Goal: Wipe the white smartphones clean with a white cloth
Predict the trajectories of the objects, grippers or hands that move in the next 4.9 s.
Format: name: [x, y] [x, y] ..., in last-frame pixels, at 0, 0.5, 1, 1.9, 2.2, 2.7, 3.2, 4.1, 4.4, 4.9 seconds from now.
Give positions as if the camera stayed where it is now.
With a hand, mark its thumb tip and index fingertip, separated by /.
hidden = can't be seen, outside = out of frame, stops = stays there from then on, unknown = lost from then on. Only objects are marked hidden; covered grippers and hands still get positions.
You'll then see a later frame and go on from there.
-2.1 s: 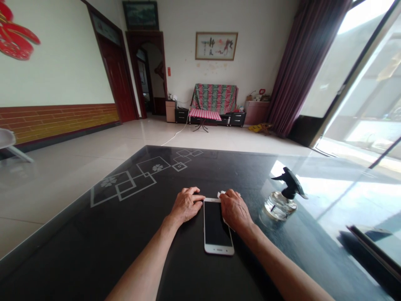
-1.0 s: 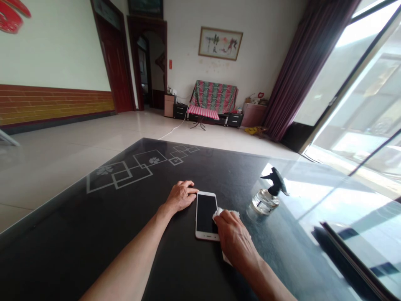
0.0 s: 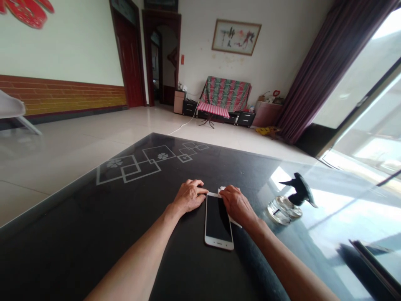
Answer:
white cloth: [224, 194] [224, 212] [226, 228] [216, 196] [215, 215] [212, 227] [231, 231] [213, 230] [224, 231] [237, 224]
right hand: [224, 194]/[220, 200] [228, 232]/[209, 223] [232, 252]/[209, 244] [217, 209]/[202, 204] [221, 237]/[201, 229] [214, 253]/[196, 245] [237, 261]/[221, 257] [219, 251]/[205, 254] [231, 250]/[221, 258] [242, 238]/[236, 247]

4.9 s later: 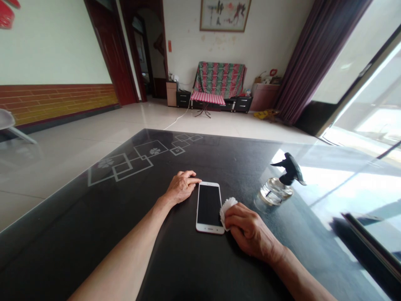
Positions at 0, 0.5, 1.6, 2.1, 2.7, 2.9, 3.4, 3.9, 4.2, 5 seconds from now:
white cloth: [227, 209] [225, 216] [219, 180] [220, 210] [212, 179] [209, 191] [207, 181] [199, 198] [202, 184] [202, 205]
right hand: [232, 221]/[227, 230] [228, 237]/[220, 241] [216, 187]/[211, 189] [220, 228]/[212, 233] [210, 186]/[204, 189] [208, 204]/[201, 207] [208, 190]/[202, 192] [204, 208]/[197, 212] [203, 190]/[197, 192] [205, 217]/[196, 220]

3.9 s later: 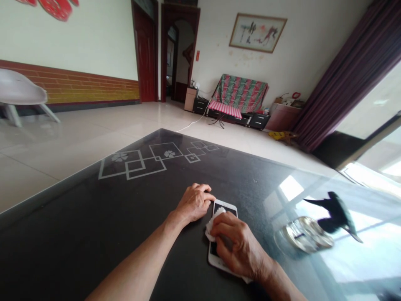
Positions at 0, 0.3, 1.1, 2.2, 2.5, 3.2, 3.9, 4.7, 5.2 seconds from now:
white cloth: [215, 222] [219, 204] [220, 233] [222, 200] [223, 199] [232, 204] [246, 246] [218, 248] [241, 252]
right hand: [221, 236]/[212, 240] [220, 212]/[212, 212] [222, 250]/[210, 251] [224, 202]/[218, 204] [223, 204]/[218, 207] [233, 206]/[227, 209] [244, 263]/[230, 258] [217, 276]/[204, 276] [244, 283]/[229, 279]

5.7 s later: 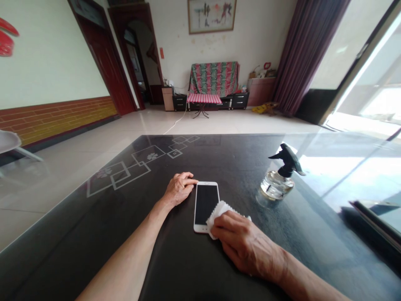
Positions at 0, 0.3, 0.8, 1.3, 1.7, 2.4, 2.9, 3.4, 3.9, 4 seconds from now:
white cloth: [218, 215] [220, 214] [225, 203] [222, 180] [222, 188] [223, 211] [214, 177] [210, 197] [205, 195] [204, 187]
right hand: [221, 237]/[211, 241] [223, 234]/[216, 237] [224, 218]/[218, 222] [217, 187]/[213, 192] [219, 196]/[213, 201] [223, 226]/[213, 230] [212, 185]/[209, 190] [211, 211]/[204, 217] [207, 208]/[198, 212] [204, 197]/[197, 202]

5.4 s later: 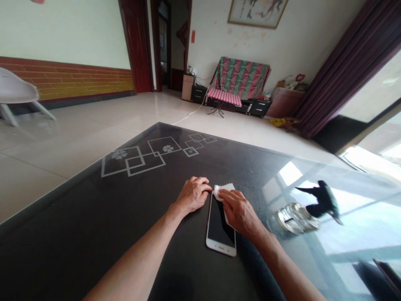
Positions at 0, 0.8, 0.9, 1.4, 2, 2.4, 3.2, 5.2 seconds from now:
white cloth: [223, 191] [234, 236] [236, 240] [235, 238] [233, 221] [219, 214] [230, 206] hidden
left hand: [206, 191]/[213, 191] [206, 191]/[214, 192] [206, 192]/[214, 192] [206, 191]/[214, 193] [205, 191]/[213, 192] [204, 191]/[213, 192] [203, 189]/[212, 192] [233, 249]/[218, 208]
right hand: [226, 200]/[215, 195] [240, 261]/[226, 250] [242, 265]/[227, 254] [239, 255]/[223, 252] [231, 234]/[219, 230] [218, 227]/[209, 227] [226, 212]/[218, 210] unknown

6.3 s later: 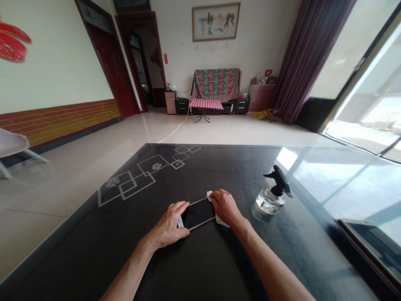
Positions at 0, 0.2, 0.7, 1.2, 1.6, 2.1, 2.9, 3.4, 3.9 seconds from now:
white cloth: [213, 201] [216, 204] [220, 209] [215, 203] [220, 207] [217, 207] [220, 210] [224, 221] [218, 216]
left hand: [185, 231]/[191, 203] [185, 231]/[191, 203] [184, 230]/[192, 203] [184, 230]/[192, 203] [185, 232]/[192, 202] [183, 230]/[194, 203] [183, 219]/[190, 201] [185, 230]/[195, 199] [199, 225]/[205, 196]
right hand: [214, 197]/[209, 200] [217, 203]/[212, 204] [221, 209]/[216, 212] [215, 202]/[212, 205] [219, 207]/[215, 212] [218, 206]/[214, 207] [221, 195]/[215, 195] [222, 203]/[216, 203] [218, 202]/[213, 203]

